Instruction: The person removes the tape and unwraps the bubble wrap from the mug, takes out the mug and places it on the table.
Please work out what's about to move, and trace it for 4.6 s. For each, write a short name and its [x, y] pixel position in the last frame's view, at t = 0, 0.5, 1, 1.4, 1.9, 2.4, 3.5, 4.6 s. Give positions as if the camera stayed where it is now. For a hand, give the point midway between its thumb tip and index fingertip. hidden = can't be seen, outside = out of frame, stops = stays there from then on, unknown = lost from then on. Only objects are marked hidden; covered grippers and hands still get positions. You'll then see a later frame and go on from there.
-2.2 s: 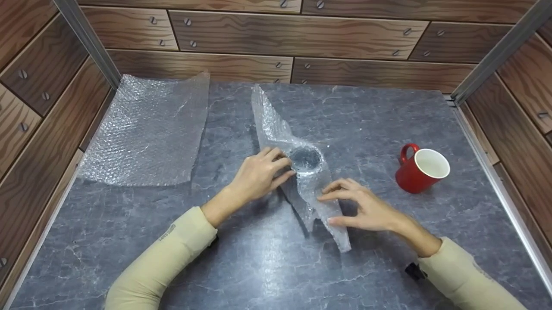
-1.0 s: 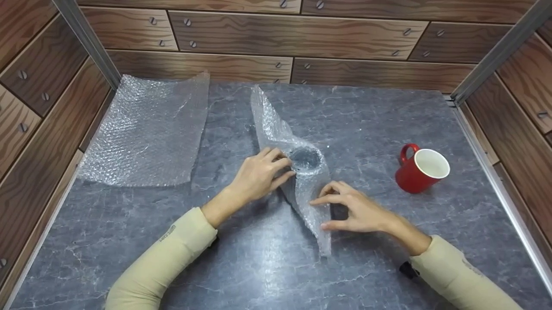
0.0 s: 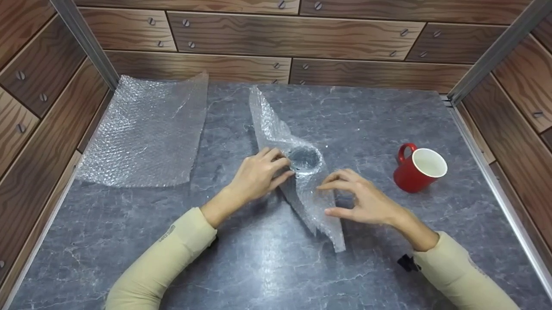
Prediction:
right hand: [327, 204] [324, 186] [315, 177] [308, 174] [303, 170] stops

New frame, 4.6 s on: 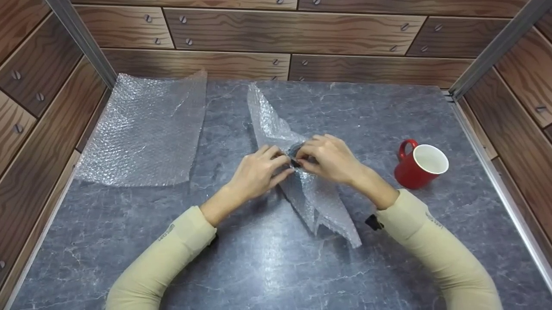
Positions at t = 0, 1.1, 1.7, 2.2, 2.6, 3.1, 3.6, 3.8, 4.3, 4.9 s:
bubble wrap sheet: [302, 177] [306, 177] [310, 176] [313, 176] [315, 176] [317, 175] [319, 175] stops
right hand: [305, 165] [311, 161] [322, 159] [335, 158] [343, 156] [350, 154] [356, 153] [359, 153] [369, 146] [376, 141]

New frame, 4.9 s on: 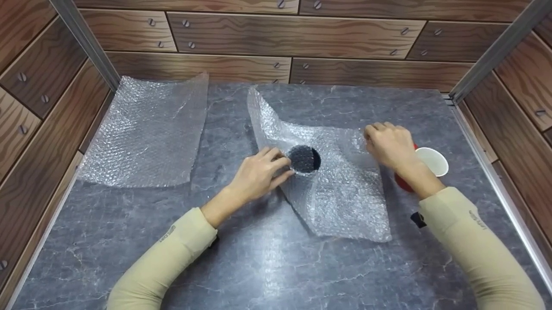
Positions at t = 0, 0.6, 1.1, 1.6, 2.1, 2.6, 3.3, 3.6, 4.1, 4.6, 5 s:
left hand: [300, 172] [300, 172] [300, 172] [300, 172] [300, 172] [299, 173] [306, 177] [310, 179] [311, 178] [307, 178] [304, 176]
right hand: [376, 144] [372, 139] [349, 146] [331, 162] [324, 172] stops

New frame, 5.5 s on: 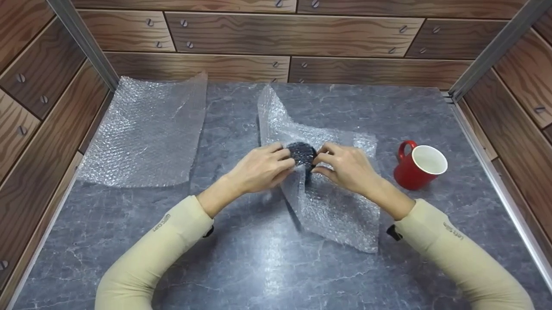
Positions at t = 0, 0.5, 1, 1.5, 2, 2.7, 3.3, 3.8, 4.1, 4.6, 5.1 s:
bubble wrap sheet: [317, 177] [316, 177] [314, 177] [313, 177] [313, 177] [313, 177] [311, 178] [308, 179] [305, 179] [302, 179] [298, 177]
left hand: [299, 173] [292, 172] [279, 174] [272, 178] [280, 177] [286, 173] [276, 176] [270, 180] [267, 177] [258, 180] [249, 190]

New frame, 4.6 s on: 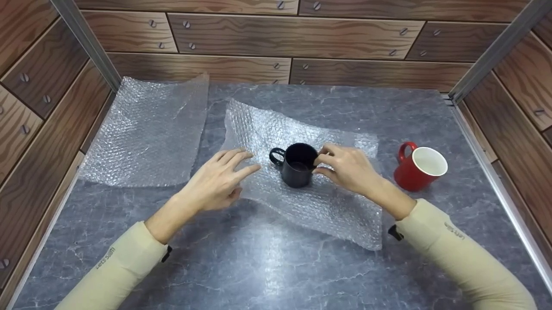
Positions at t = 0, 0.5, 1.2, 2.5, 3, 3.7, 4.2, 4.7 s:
bubble wrap sheet: [302, 179] [298, 178] [294, 176] stops
left hand: [258, 180] [249, 190] [234, 200] [230, 206] [248, 201] [275, 207] [284, 209] [286, 211]

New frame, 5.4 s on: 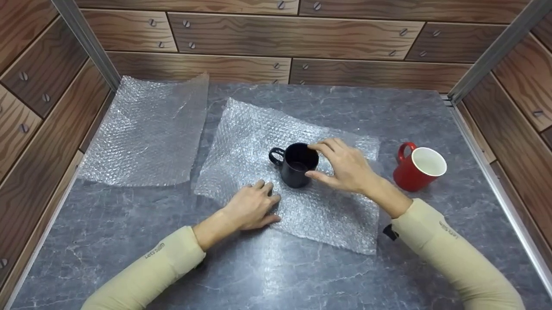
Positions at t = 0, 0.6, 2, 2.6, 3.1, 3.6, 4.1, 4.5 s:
black mug: [298, 165] [298, 165] [298, 165] [300, 166] [307, 168] [316, 169] [330, 171] [344, 174]
left hand: [286, 212] [287, 212] [287, 212] [287, 211] [284, 210] [280, 207] [272, 205] [264, 200]
right hand: [315, 165] [311, 163] [305, 166] [306, 168] [313, 170] [322, 170] [336, 173] [349, 176]

